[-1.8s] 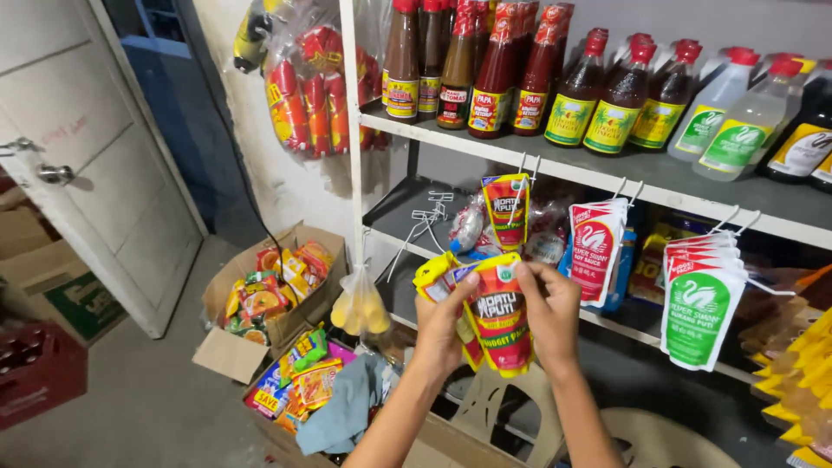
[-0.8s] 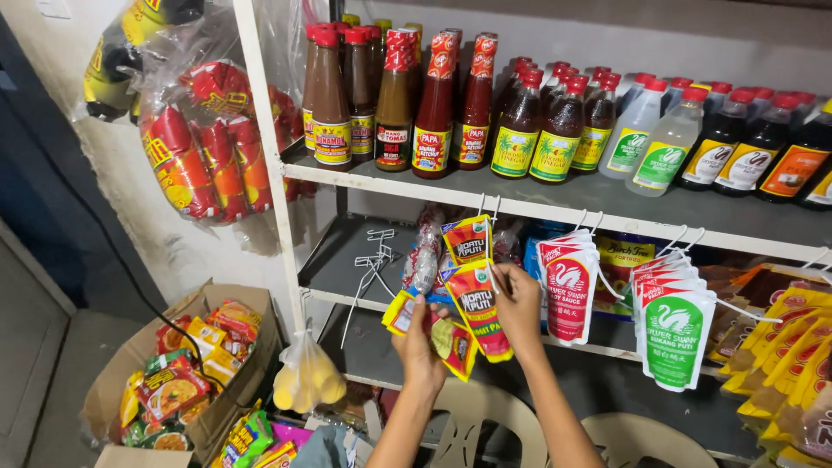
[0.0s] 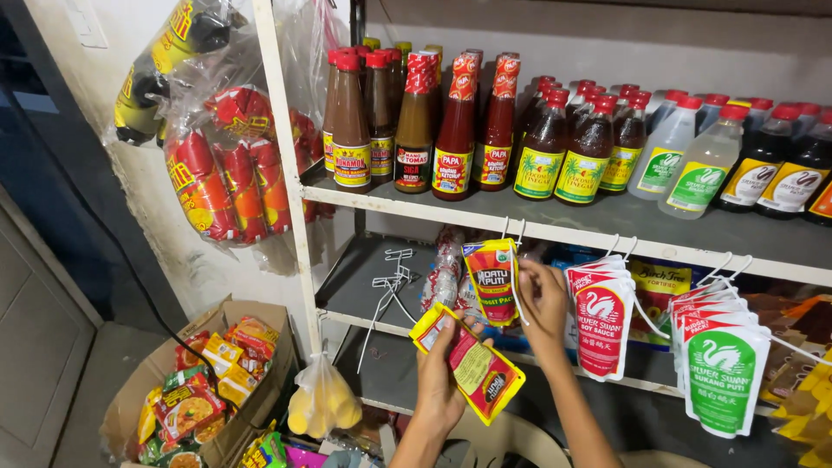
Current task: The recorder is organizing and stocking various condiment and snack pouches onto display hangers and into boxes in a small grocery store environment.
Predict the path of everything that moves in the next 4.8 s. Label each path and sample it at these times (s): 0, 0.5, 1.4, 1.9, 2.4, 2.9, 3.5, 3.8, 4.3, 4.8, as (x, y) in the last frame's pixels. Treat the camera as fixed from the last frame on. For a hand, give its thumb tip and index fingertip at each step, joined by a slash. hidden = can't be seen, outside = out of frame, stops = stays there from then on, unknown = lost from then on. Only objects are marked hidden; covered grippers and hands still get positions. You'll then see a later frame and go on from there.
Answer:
red and yellow Datu Puti pouch: (494, 282) (507, 268) (507, 268) (507, 268) (507, 268) hidden hidden hidden hidden hidden
red and yellow Datu Puti pouch: (468, 364) (477, 405) (511, 384) (505, 335) (503, 300) (488, 280) (510, 258) stops
left hand: (448, 319)/(460, 314) (449, 352)/(463, 352) (506, 332)/(504, 332) (490, 325)/(490, 307) (506, 315)/(506, 279) (505, 332)/(510, 302) outside outside outside outside
right hand: (521, 273)/(524, 263) (524, 417)/(515, 391) (524, 332)/(513, 331) (510, 300)/(507, 300) (517, 266)/(513, 268) (515, 306)/(516, 294) outside outside outside outside

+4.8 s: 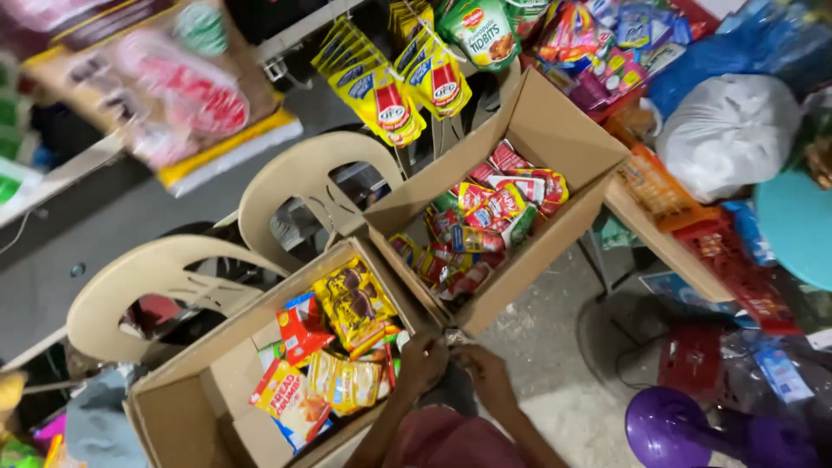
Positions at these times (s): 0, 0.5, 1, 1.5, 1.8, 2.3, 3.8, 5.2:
red and yellow Datu Puti pouch: hidden hidden hidden hidden (434, 212) (454, 256) outside hidden
left hand: (442, 342)/(440, 344) (414, 267)/(382, 240) (417, 284)/(384, 256) (415, 271)/(391, 250) (426, 306)/(423, 298) (438, 254)/(469, 237) outside outside
right hand: (463, 358)/(462, 352) (437, 261)/(435, 255) (402, 264)/(410, 255) (410, 256)/(403, 242) (439, 228)/(434, 219) (503, 288)/(483, 275) outside outside

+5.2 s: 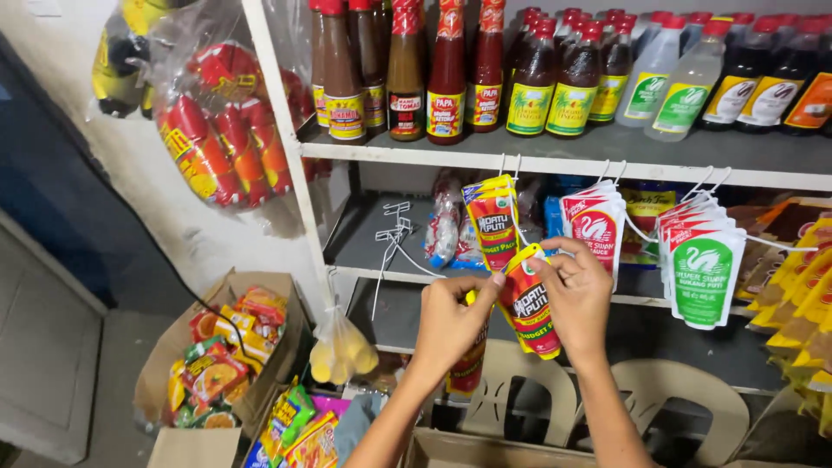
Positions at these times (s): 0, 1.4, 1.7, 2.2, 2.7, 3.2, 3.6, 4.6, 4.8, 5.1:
red and yellow Datu Puti pouch: (530, 303) (475, 181) (475, 181) (475, 181) (475, 181) (475, 181) (475, 181) hidden hidden hidden
red and yellow Datu Puti pouch: (465, 360) (459, 278) (484, 319) (496, 280) (494, 269) (500, 252) (493, 239) (528, 235) stops
left hand: (499, 277)/(494, 289) (471, 275)/(473, 244) (504, 261)/(507, 224) (501, 225)/(497, 238) (485, 229)/(478, 230) (488, 220)/(481, 219) (475, 220)/(470, 212) outside outside outside
right hand: (533, 261)/(544, 245) (547, 237)/(556, 226) (516, 278)/(502, 287) (520, 236)/(510, 256) (508, 237)/(504, 249) (514, 213)/(508, 229) (505, 227)/(505, 227) outside outside outside

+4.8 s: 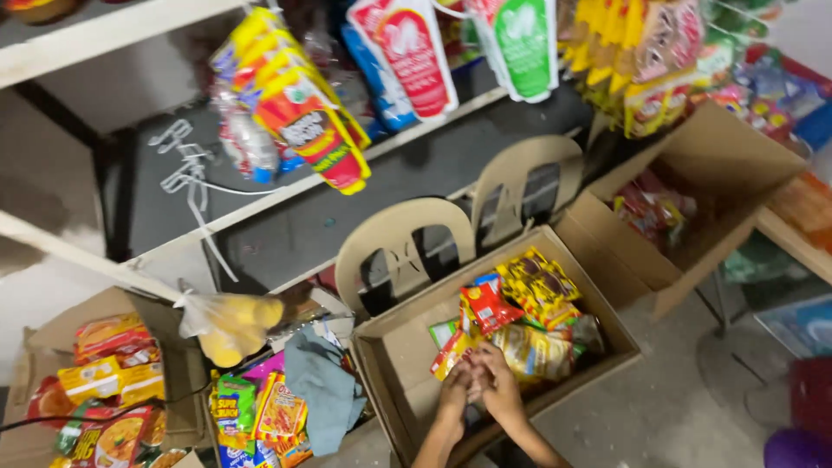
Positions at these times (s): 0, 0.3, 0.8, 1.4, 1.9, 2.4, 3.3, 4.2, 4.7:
left hand: (468, 370)/(474, 365) (539, 393)/(525, 362) (744, 393)/(774, 376) (720, 298)/(751, 294) (723, 272)/(714, 249) (651, 253)/(661, 249) (636, 228)/(619, 216) (639, 248)/(632, 235) (636, 248)/(630, 235)
right hand: (485, 376)/(478, 347) (552, 410)/(529, 373) (742, 350)/(710, 326) (807, 331)/(766, 298) (736, 259)/(694, 248) (667, 232)/(654, 222) (585, 224)/(581, 213) (578, 238)/(566, 232) (578, 245)/(571, 243)

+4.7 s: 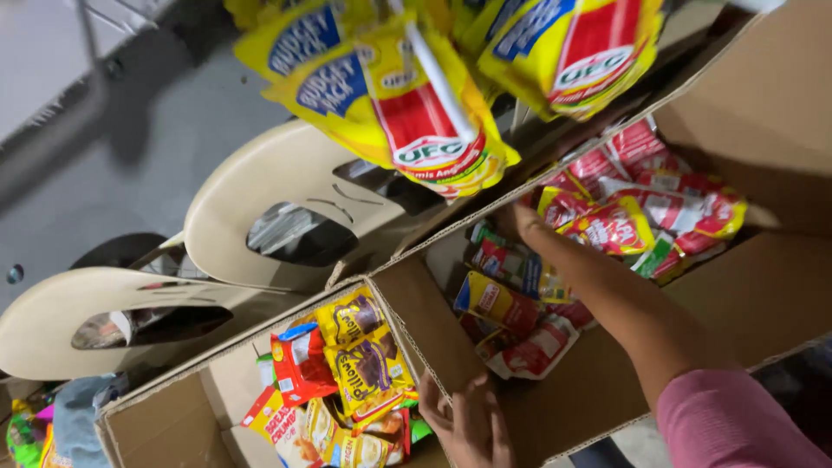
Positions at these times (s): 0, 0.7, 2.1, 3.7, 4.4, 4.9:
red and yellow Datu Puti pouch: hidden (517, 204) hidden outside outside outside
left hand: (484, 401)/(478, 375) (501, 415)/(502, 392) outside outside outside outside
right hand: (509, 228)/(502, 220) (551, 207)/(528, 199) outside unknown

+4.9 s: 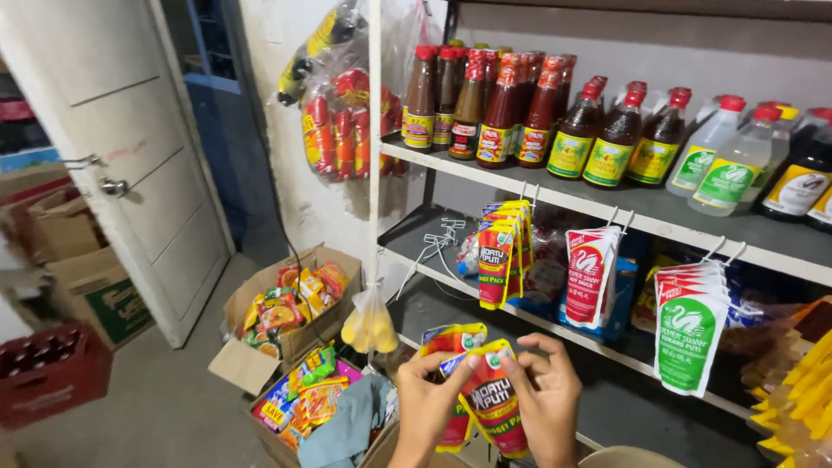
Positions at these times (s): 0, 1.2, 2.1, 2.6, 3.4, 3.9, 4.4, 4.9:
red and yellow Datu Puti pouch: (497, 396) (451, 248) (447, 210) (447, 210) (447, 210) (447, 210) hidden hidden
red and yellow Datu Puti pouch: (451, 371) (447, 251) (441, 291) (456, 297) (474, 287) (476, 291) (483, 282) (495, 281)
left hand: (476, 360)/(472, 358) (447, 218)/(448, 228) (433, 251)/(437, 234) (436, 226)/(435, 223) (457, 217)/(457, 218) (458, 219)/(457, 219) (449, 232)/(443, 218) (401, 280)/(402, 276)
right hand: (508, 360)/(514, 349) (476, 236)/(480, 228) (483, 250)/(488, 246) (463, 258)/(461, 265) (482, 246)/(478, 256) (484, 249)/(482, 257) (494, 247)/(492, 253) (493, 267)/(495, 275)

